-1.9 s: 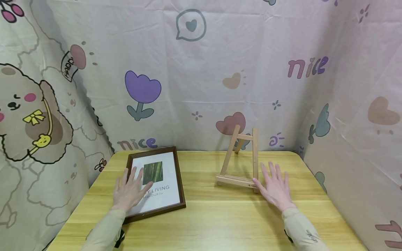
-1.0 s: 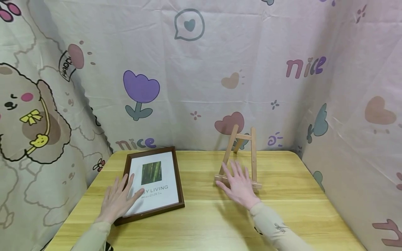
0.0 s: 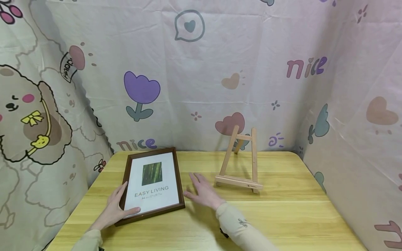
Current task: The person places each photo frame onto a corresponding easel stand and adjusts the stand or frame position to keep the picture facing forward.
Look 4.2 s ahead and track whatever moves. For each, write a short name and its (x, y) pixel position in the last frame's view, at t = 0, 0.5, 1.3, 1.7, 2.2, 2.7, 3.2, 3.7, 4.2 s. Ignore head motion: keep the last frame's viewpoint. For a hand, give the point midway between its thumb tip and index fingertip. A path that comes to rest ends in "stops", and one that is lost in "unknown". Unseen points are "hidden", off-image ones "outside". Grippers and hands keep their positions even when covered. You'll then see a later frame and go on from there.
brown wooden photo frame: (152, 183) (152, 183) (151, 183) (152, 183) (152, 183) (151, 181) (151, 179) (151, 179) (151, 174)
left hand: (126, 197) (124, 201) (122, 205) (121, 204) (121, 204) (120, 205) (120, 204) (120, 203) (122, 201)
right hand: (182, 184) (174, 191) (174, 196) (173, 196) (173, 197) (172, 195) (169, 196) (170, 193) (171, 192)

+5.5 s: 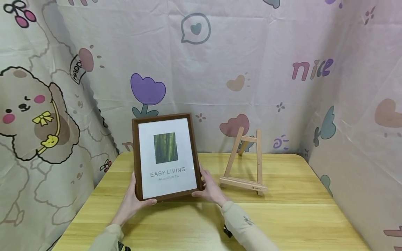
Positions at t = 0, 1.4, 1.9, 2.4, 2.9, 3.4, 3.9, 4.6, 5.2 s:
brown wooden photo frame: (166, 158) (189, 147) (199, 145) (208, 144) (217, 144) (225, 144) (234, 144) (242, 145) (246, 144)
left hand: (138, 186) (161, 176) (171, 172) (180, 172) (189, 170) (197, 168) (205, 168) (212, 166) (215, 164)
right hand: (190, 179) (213, 175) (223, 173) (232, 174) (242, 174) (249, 175) (257, 176) (264, 176) (267, 176)

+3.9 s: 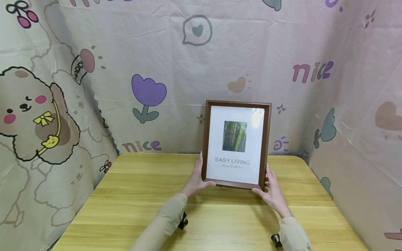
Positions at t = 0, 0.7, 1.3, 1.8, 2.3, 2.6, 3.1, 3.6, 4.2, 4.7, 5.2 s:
brown wooden photo frame: (235, 146) (243, 146) (247, 146) (248, 145) (248, 145) (248, 145) (249, 145) (249, 145) (249, 145) (248, 145) (245, 145)
left hand: (205, 169) (213, 167) (216, 166) (217, 165) (217, 167) (218, 167) (218, 166) (218, 166) (217, 167) (217, 167) (214, 168)
right hand: (258, 177) (264, 178) (267, 178) (268, 178) (265, 180) (266, 181) (267, 181) (267, 181) (267, 181) (266, 180) (263, 180)

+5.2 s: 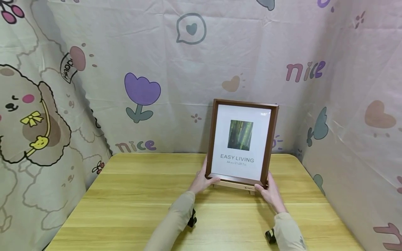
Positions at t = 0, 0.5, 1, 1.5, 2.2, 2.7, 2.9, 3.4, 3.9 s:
brown wooden photo frame: (240, 144) (237, 144) (234, 144) (230, 144) (224, 144) (219, 144) (218, 144) (213, 144) hidden
light wooden easel stand: (235, 185) (232, 186) (230, 186) (227, 186) (221, 186) (218, 186) (216, 186) (212, 186) hidden
left hand: (209, 167) (207, 167) (204, 168) (201, 169) (194, 170) (190, 171) (188, 171) (184, 171) unknown
right hand: (258, 178) (255, 178) (253, 177) (250, 176) (244, 175) (239, 174) unknown

